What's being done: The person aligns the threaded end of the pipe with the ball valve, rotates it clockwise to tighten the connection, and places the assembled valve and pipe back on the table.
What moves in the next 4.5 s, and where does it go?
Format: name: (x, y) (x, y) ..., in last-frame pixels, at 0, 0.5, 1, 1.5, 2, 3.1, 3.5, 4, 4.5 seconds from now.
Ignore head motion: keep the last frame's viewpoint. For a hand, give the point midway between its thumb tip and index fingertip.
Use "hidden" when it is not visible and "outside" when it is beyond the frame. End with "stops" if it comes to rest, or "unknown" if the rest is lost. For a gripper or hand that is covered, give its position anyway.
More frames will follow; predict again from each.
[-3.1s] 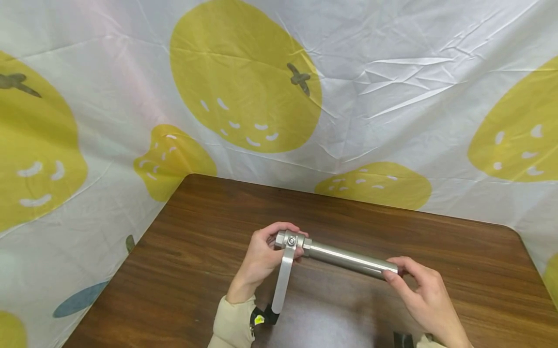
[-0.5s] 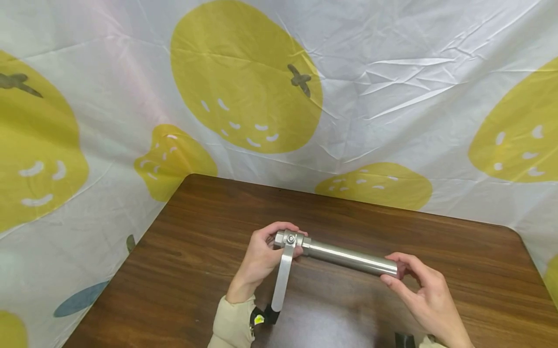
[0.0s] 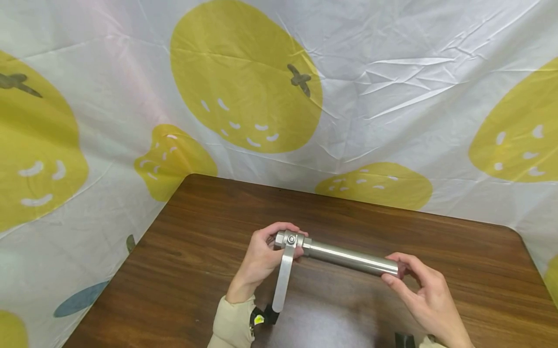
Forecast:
steel ball valve with lever handle: (292, 244) (293, 245) (293, 248) (303, 259) (301, 267) (302, 275) stops
stainless steel pipe: (353, 259) (355, 260) (355, 262) (363, 272) (355, 277) (349, 284) stops
left hand: (304, 239) (305, 240) (305, 244) (314, 254) (305, 261) (305, 267) stops
right hand: (382, 265) (383, 264) (384, 266) (391, 274) (379, 277) (370, 282) (371, 286) stops

